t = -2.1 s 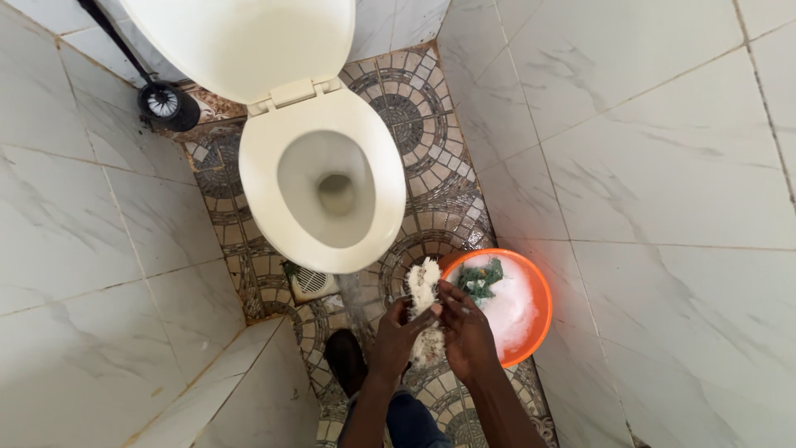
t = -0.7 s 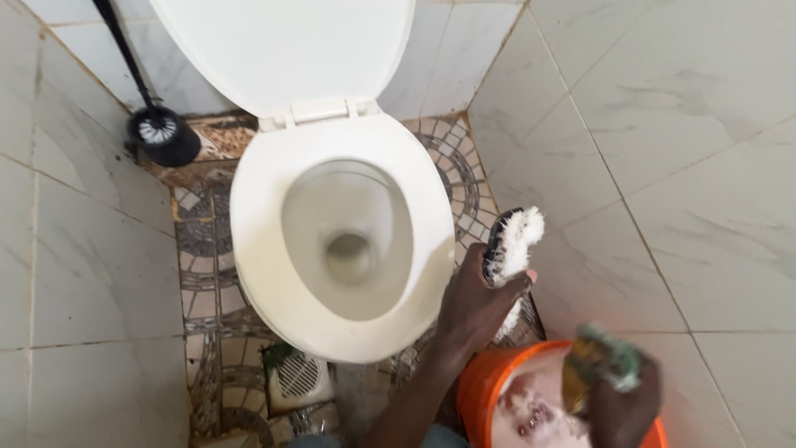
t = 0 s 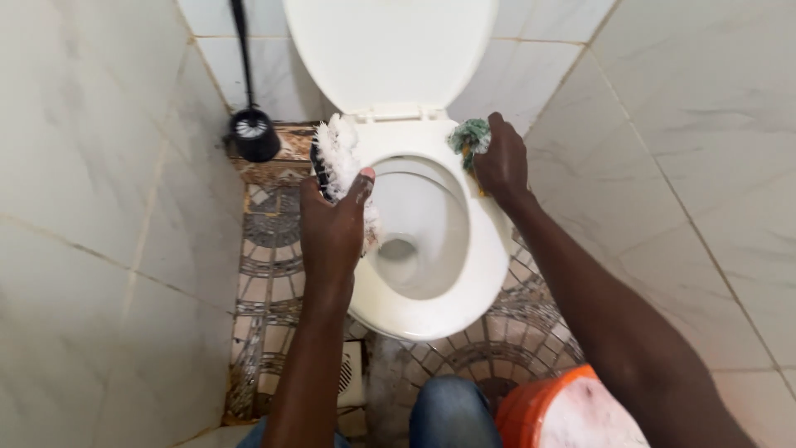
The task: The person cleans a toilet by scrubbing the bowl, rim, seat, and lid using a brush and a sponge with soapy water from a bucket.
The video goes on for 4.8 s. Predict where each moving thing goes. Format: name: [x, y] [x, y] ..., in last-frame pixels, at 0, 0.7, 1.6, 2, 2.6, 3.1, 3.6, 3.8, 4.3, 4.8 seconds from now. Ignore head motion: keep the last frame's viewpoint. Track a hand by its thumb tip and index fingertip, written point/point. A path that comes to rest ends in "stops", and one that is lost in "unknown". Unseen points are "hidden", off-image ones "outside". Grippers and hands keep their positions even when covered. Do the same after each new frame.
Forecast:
black scrub brush with white bristles: [343, 178] [312, 180] [321, 183] [325, 182] [331, 180] [323, 175] [296, 177] [286, 179] [290, 183] [267, 176]
green and yellow sponge: [473, 147] [390, 124] [407, 92] [418, 107] [386, 129] [433, 91] [393, 108] [418, 105] [383, 110] [349, 145]
left hand: [368, 172]/[345, 175] [331, 170]/[296, 179] [340, 180]/[317, 190] [346, 180]/[317, 184] [350, 177]/[323, 181] [345, 177]/[319, 181] [317, 175]/[271, 184] [306, 173]/[252, 183] [311, 176]/[273, 185] [286, 178]/[235, 188]
right hand: [479, 147]/[486, 127] [389, 137]/[385, 102] [408, 86]/[404, 81] [436, 120]/[419, 68] [403, 169]/[384, 132] [432, 103]/[430, 61] [403, 139]/[391, 100] [414, 126]/[414, 93] [380, 135]/[378, 100] [340, 160]/[338, 134]

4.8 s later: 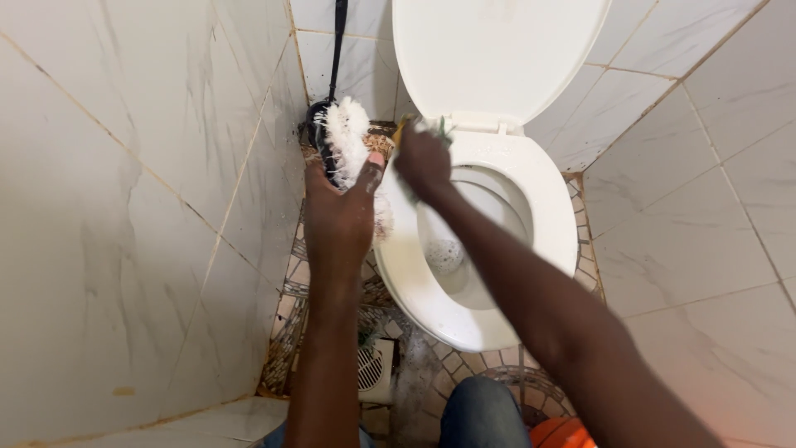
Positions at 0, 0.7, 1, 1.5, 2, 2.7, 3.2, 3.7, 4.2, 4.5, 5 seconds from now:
black scrub brush with white bristles: [352, 159] [348, 161] [356, 165] [359, 172] [362, 170] [406, 183] [409, 180] stops
green and yellow sponge: [418, 139] [403, 185] [396, 230] [397, 274] [503, 324] [564, 241] [527, 152] [513, 132] [532, 151] [540, 159] [548, 192]
left hand: [374, 164]/[316, 167] [370, 161]/[314, 169] [378, 167]/[320, 171] [383, 172]/[320, 172] [388, 169]/[329, 171] [435, 182]/[403, 182] [438, 183]/[402, 179] [439, 182]/[405, 179] [440, 182]/[382, 172] [444, 181]/[407, 175] [441, 180]/[407, 178]
right hand: [406, 154]/[409, 127] [376, 213]/[389, 171] [378, 277]/[382, 262] [379, 306]/[380, 264] [484, 320]/[509, 299] [539, 242]/[559, 228] [512, 155]/[523, 132] [498, 141]/[512, 120] [516, 157]/[530, 133] [525, 158]/[542, 145] [540, 212]/[543, 179]

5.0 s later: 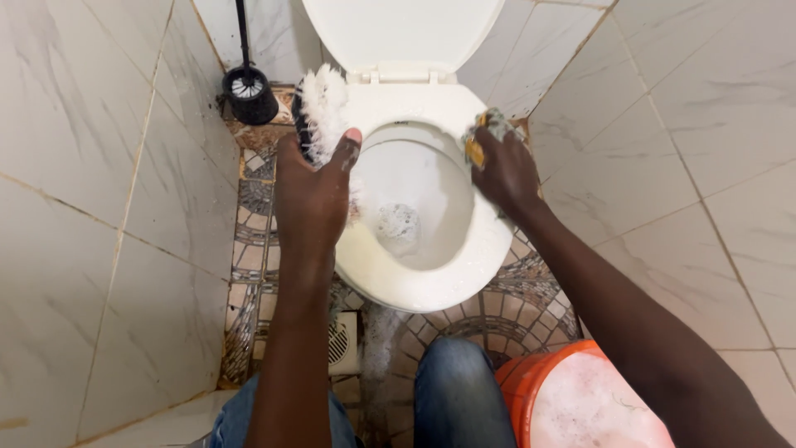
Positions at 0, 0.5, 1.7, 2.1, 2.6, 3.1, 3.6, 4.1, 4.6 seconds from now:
black scrub brush with white bristles: [325, 133] [332, 140] [294, 142] [260, 137] [276, 132] [522, 205] [589, 288] [547, 209] [524, 181]
green and yellow sponge: [484, 138] [494, 181] hidden hidden [454, 99] [631, 293] [617, 430] stops
left hand: [356, 133]/[324, 136] [362, 139]/[326, 139] [321, 135]/[259, 147] [285, 130]/[216, 146] [301, 132]/[234, 144] [544, 213]/[502, 197] [615, 304]/[564, 279] [534, 255]/[496, 235] [492, 291]/[483, 252]
right hand: [482, 161]/[481, 126] [483, 184]/[499, 169] [313, 265]/[304, 239] [303, 122]/[302, 116] [455, 106]/[464, 79] [605, 253]/[618, 260] [611, 348]/[595, 337] [533, 214]/[566, 196] [519, 193]/[509, 144]

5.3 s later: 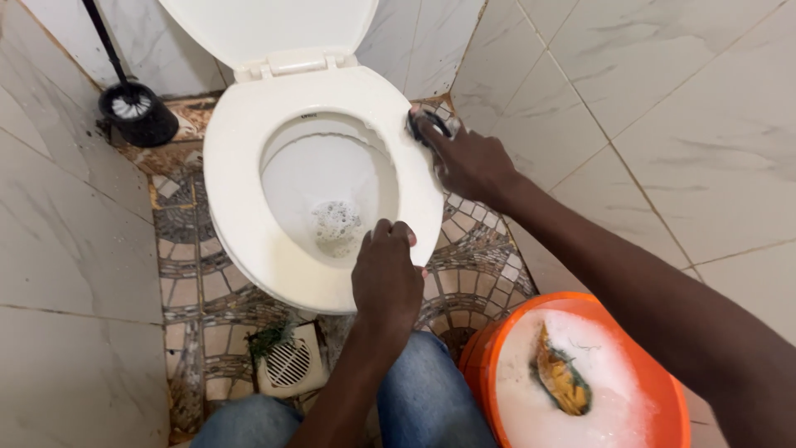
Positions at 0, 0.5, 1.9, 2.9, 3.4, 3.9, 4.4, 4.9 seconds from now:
black scrub brush with white bristles: [440, 144] [433, 201] [446, 140] [407, 221] [447, 174] [441, 196] [433, 235] [455, 189]
left hand: [423, 271]/[408, 240] [411, 270]/[404, 240] [392, 265]/[405, 255] [391, 260]/[402, 259] [386, 264]/[403, 255] [390, 271]/[403, 254] [397, 270]/[398, 253] [395, 269]/[393, 263]
right hand: [436, 160]/[414, 109] [434, 213]/[397, 176] [435, 168]/[411, 125] [420, 227]/[381, 193] [445, 202]/[418, 156] [440, 217]/[412, 166] [439, 244]/[406, 208] [449, 214]/[428, 170]

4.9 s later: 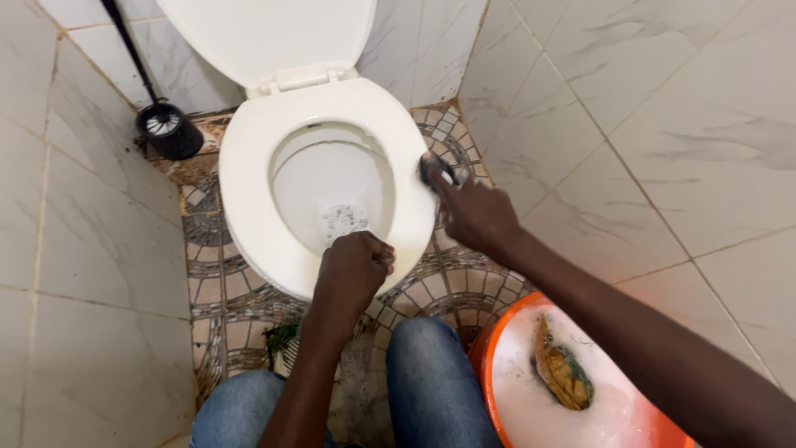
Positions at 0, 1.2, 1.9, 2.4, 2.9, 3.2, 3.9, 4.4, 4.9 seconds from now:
black scrub brush with white bristles: [446, 187] [431, 155] [438, 191] [433, 198] [401, 258] [396, 260] [393, 269] [347, 299] [416, 237]
left hand: [389, 265]/[388, 260] [393, 261]/[391, 257] [385, 270]/[390, 270] [383, 278]/[383, 272] [372, 282]/[363, 286] [357, 279]/[338, 271] [279, 255]/[244, 243] [271, 255]/[264, 255] [291, 261]/[262, 256]
right hand: [442, 211]/[419, 169] [421, 179]/[400, 139] [441, 215]/[406, 170] [437, 217]/[403, 176] [413, 266]/[364, 237] [410, 266]/[365, 232] [389, 278]/[366, 231] [368, 315]/[326, 264] [399, 271]/[382, 220]

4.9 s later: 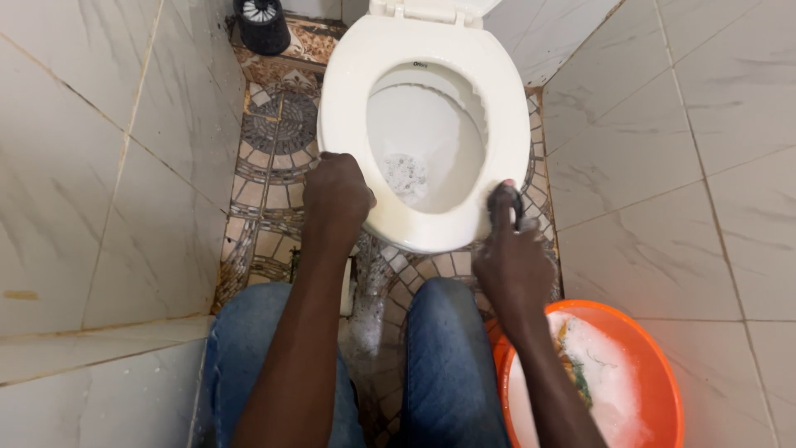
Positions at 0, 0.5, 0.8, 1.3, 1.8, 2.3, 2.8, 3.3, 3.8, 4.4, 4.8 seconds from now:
black scrub brush with white bristles: [507, 217] [416, 246] [482, 228] [448, 250] [521, 200] [465, 237] [458, 250] [507, 232] [467, 230] [419, 219] [385, 174]
left hand: [369, 199]/[341, 184] [384, 212]/[323, 164] [385, 216]/[313, 153] [383, 216]/[315, 152] [380, 219]/[319, 156] [373, 216]/[325, 162] [369, 217]/[329, 153] [362, 193]/[343, 169] [358, 187]/[343, 174] [341, 168]/[336, 170] [338, 171]/[332, 167]
right hand: [476, 243]/[481, 189] [436, 263]/[426, 205] [480, 240]/[483, 187] [448, 267]/[443, 210] [499, 222]/[492, 175] [466, 255]/[436, 206] [454, 261]/[431, 222] [483, 250]/[477, 198] [472, 240]/[466, 188] [427, 240]/[400, 191] [386, 190]/[371, 129]

